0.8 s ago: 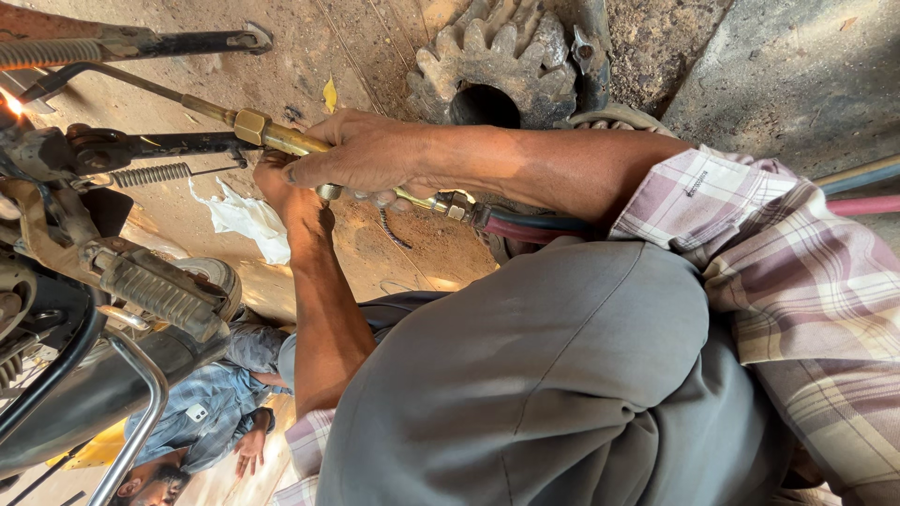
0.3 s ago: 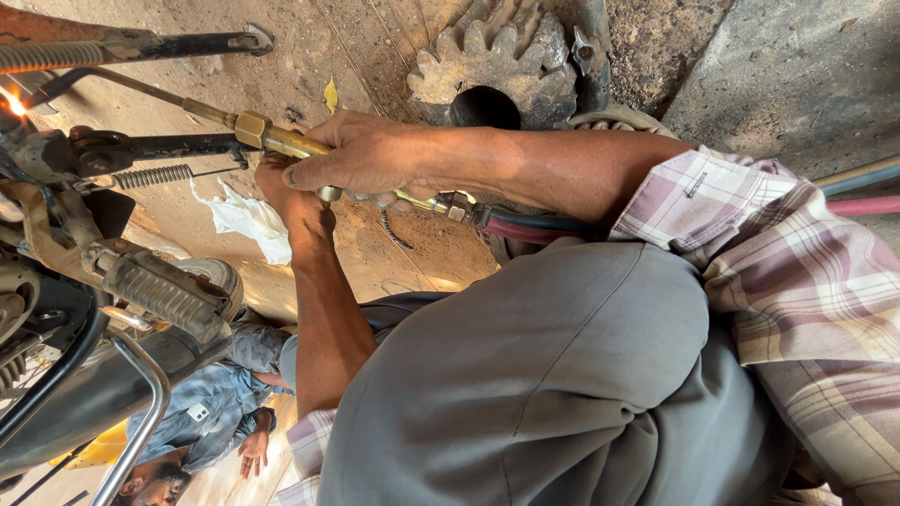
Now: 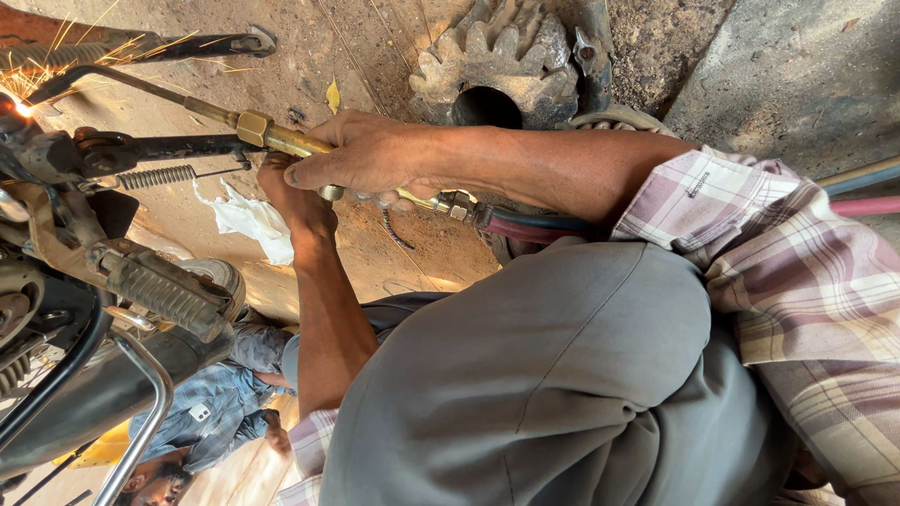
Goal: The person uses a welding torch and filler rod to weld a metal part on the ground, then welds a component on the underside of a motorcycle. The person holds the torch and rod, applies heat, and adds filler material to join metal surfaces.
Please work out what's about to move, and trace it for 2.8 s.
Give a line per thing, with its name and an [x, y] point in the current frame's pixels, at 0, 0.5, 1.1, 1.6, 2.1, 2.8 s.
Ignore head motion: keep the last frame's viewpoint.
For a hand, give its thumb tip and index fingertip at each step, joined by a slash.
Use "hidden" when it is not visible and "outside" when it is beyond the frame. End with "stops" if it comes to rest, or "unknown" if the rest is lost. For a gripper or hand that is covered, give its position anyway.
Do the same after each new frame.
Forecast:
left hand: [297, 136]/[308, 140] [297, 146]/[308, 145] [324, 144]/[313, 145] [289, 146]/[305, 140] [299, 147]/[311, 146] [321, 166]/[315, 180]
right hand: [291, 177]/[297, 180] [290, 179]/[298, 184] [290, 178]/[307, 189] [290, 176]/[300, 186] [292, 173]/[297, 176] [376, 181]/[359, 87]

